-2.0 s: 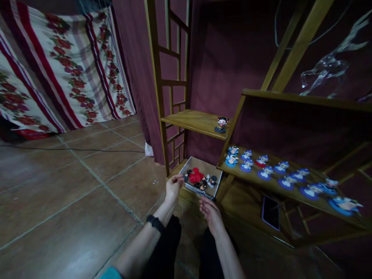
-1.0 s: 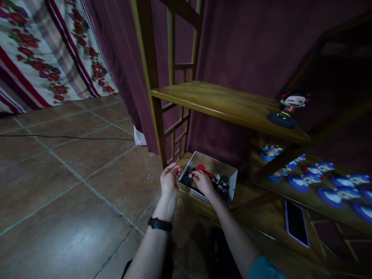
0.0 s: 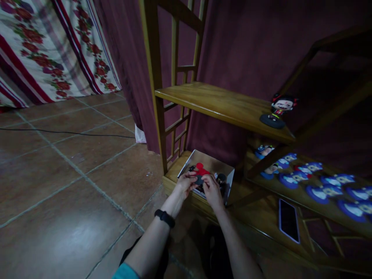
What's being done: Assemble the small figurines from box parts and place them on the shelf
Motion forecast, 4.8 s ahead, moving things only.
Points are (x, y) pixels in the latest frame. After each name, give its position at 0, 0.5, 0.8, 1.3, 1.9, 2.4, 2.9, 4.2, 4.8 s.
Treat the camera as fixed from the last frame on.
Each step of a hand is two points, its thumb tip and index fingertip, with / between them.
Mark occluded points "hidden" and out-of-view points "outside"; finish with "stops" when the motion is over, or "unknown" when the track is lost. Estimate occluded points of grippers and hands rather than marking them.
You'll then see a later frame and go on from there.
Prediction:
dark round figurine base: (199, 180) (190, 172) (190, 172) (194, 174) (199, 176) (198, 176) (199, 178) stops
small black-haired figurine: hidden hidden (209, 181) (211, 174) (209, 172) (206, 173) (206, 173) (205, 174) (205, 176)
left hand: (197, 177)/(196, 174) (190, 173)/(189, 169) (191, 174)/(190, 169) (193, 175)/(192, 170) (197, 176)/(197, 172) (198, 176)/(197, 172) (198, 175)/(196, 173) stops
right hand: (206, 183)/(202, 180) (206, 187)/(202, 182) (204, 192)/(200, 185) (214, 173)/(212, 171) (208, 174)/(208, 169) (203, 175)/(204, 169) (203, 176)/(204, 170) (201, 176)/(204, 172) (201, 178)/(203, 173)

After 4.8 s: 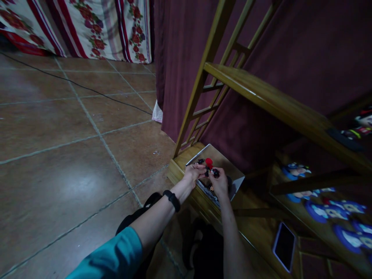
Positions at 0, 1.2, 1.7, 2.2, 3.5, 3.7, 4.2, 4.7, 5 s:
small black-haired figurine: (214, 173) (208, 167) (209, 166) (209, 168) (211, 168) (210, 169) (211, 168) (207, 168) (208, 168)

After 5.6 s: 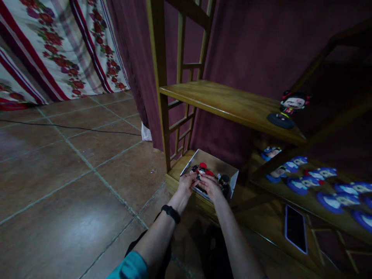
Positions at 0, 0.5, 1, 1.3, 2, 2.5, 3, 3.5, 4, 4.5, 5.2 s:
dark round figurine base: (198, 181) (199, 182) (204, 195) (206, 209) (197, 221) (195, 222) (196, 227) (194, 227) (195, 228) (194, 222) (193, 220)
small black-haired figurine: (200, 174) (200, 176) (205, 188) (206, 202) (199, 212) (196, 212) (197, 216) (196, 217) (197, 218) (196, 213) (195, 210)
left hand: (198, 175)/(197, 173) (198, 178)/(197, 175) (207, 201)/(205, 189) (207, 217)/(204, 203) (201, 233)/(200, 216) (200, 234)/(198, 216) (202, 240)/(201, 220) (201, 240)/(200, 221) (204, 239)/(202, 222) (201, 235)/(199, 217) (199, 228)/(195, 212)
right hand: (201, 178)/(202, 175) (203, 181)/(204, 177) (210, 197)/(210, 191) (212, 214)/(211, 207) (204, 228)/(205, 220) (203, 229)/(202, 219) (205, 235)/(203, 223) (204, 235)/(202, 223) (206, 232)/(204, 222) (206, 230)/(204, 220) (204, 225)/(202, 215)

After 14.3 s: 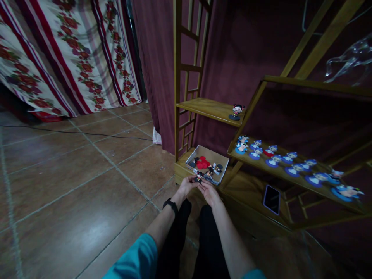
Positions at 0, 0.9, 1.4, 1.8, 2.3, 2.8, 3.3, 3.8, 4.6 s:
dark round figurine base: (196, 181) (197, 181) (197, 180) (197, 181) (196, 182) (191, 181) (190, 147) (199, 150) (199, 182)
small black-haired figurine: (199, 177) (198, 176) (198, 175) (198, 176) (197, 177) (192, 176) (191, 140) (200, 145) (202, 178)
left hand: (200, 185)/(199, 177) (200, 184)/(199, 178) (201, 185)/(198, 178) (201, 185)/(200, 178) (201, 186)/(201, 180) (197, 184)/(195, 179) (197, 151)/(195, 145) (205, 154)/(200, 149) (205, 185)/(201, 180)
right hand: (202, 183)/(203, 180) (202, 183)/(203, 180) (202, 183)/(203, 180) (202, 183)/(202, 180) (202, 184)/(202, 181) (204, 185)/(203, 181) (208, 184)/(206, 181) (210, 184)/(209, 181) (204, 183)/(204, 181)

